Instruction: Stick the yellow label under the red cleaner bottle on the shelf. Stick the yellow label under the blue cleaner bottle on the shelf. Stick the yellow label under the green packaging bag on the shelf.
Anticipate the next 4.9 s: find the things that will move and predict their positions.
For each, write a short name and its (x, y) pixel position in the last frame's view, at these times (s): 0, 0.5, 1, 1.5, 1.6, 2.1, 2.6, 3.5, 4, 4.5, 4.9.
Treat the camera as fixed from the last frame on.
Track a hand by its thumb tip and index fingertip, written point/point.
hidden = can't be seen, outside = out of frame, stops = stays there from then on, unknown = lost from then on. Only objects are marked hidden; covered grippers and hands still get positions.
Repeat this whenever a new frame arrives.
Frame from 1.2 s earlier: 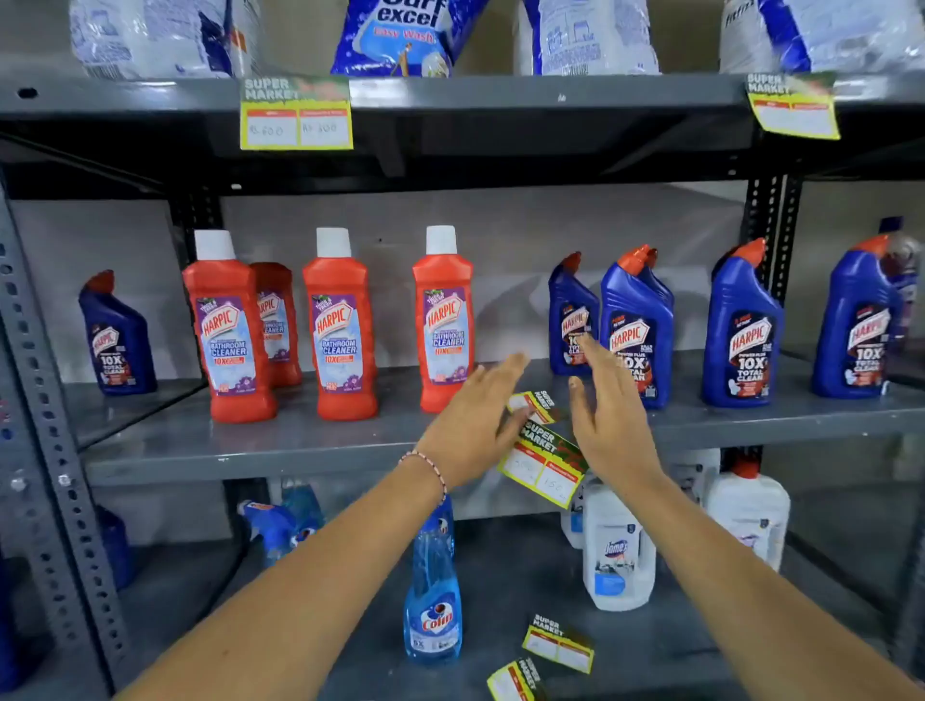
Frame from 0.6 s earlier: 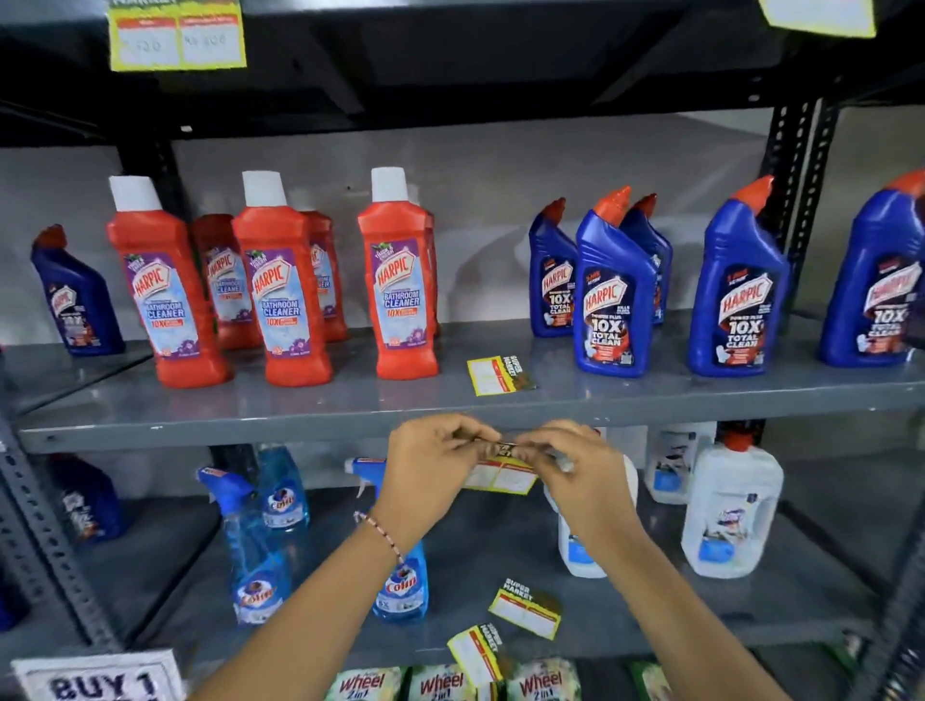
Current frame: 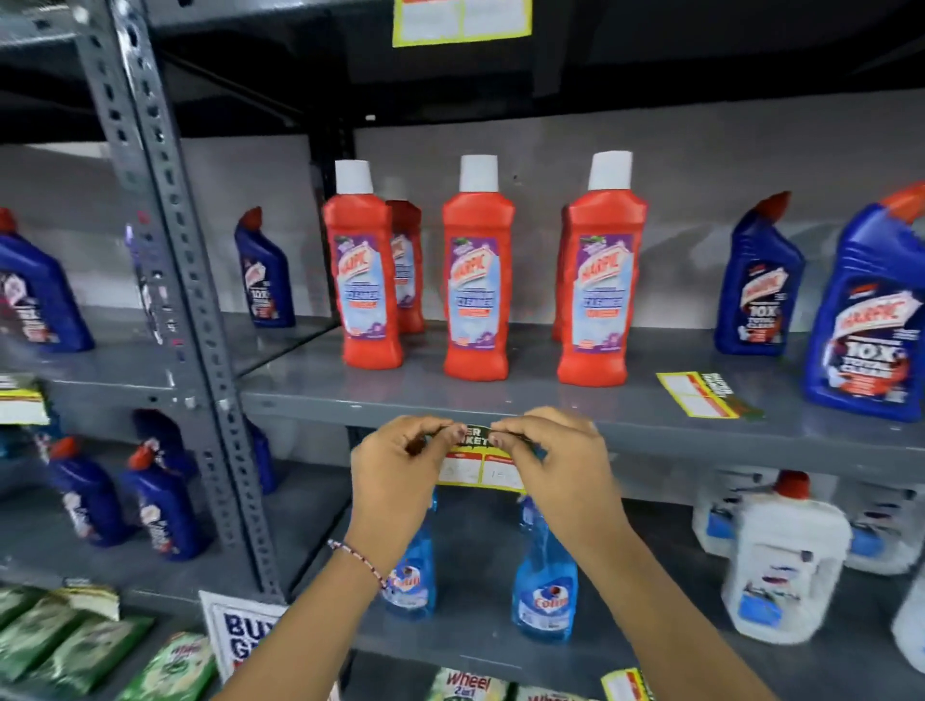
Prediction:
yellow supermarket price label: (478, 460) (440, 443) (441, 446) (441, 446) (441, 446) (441, 446) (441, 446) (441, 446) (441, 446) (441, 446) hidden
yellow supermarket price label: (705, 395) (705, 395) (705, 395) (702, 397) (693, 392) (902, 462) outside outside hidden hidden hidden
yellow supermarket price label: (627, 687) (627, 687) (627, 687) (627, 687) (627, 687) (627, 687) (627, 687) outside outside (459, 690) (454, 688)
left hand: (455, 431)/(466, 428) (422, 412)/(405, 424) (428, 392)/(449, 391) (704, 375)/(684, 370) (705, 371)/(689, 377) (896, 444)/(901, 431) outside (654, 680)/(647, 671) (532, 696)/outside (441, 659)/(432, 673) (443, 653)/(417, 674)
right hand: (498, 437)/(494, 430) (459, 423)/(457, 418) (523, 404)/(523, 389) (712, 407)/(748, 409) (712, 405)/(750, 392) outside outside outside outside (473, 667)/(476, 664) (474, 672)/(476, 666)

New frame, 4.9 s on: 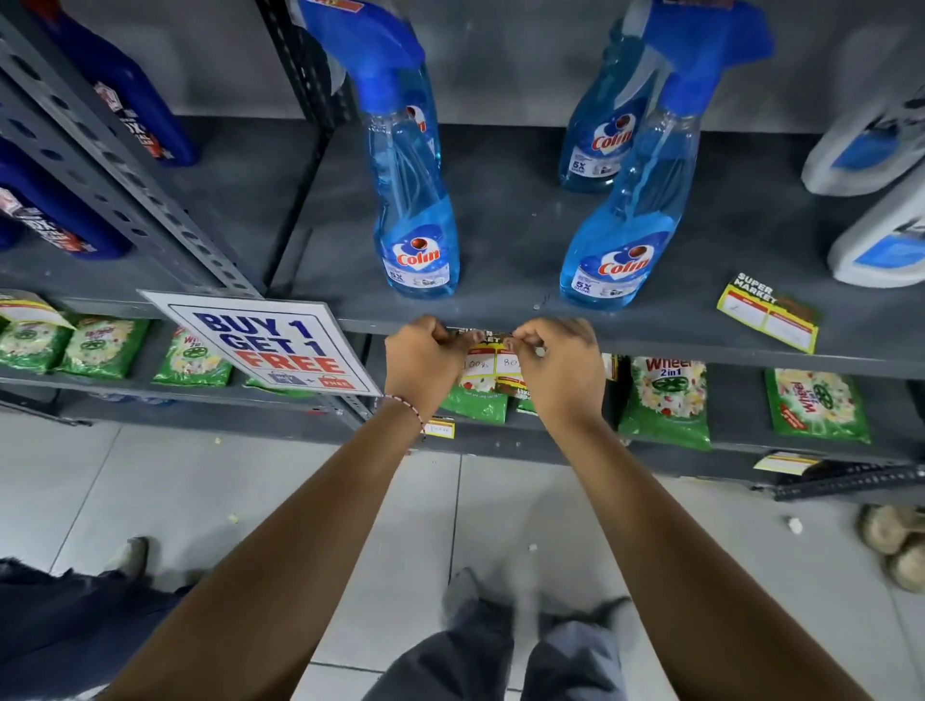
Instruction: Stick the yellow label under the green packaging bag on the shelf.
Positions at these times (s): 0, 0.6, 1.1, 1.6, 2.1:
yellow supermarket price label: (769, 312) (769, 312) (765, 310) (803, 352) (902, 396)
left hand: (479, 331)/(451, 353) (469, 333)/(457, 324) (726, 306)/(720, 293) (806, 352)/(800, 342) (906, 394)/(886, 410)
right hand: (517, 345)/(520, 340) (542, 341)/(538, 321) (823, 329)/(836, 315) (856, 367)/(881, 325) outside

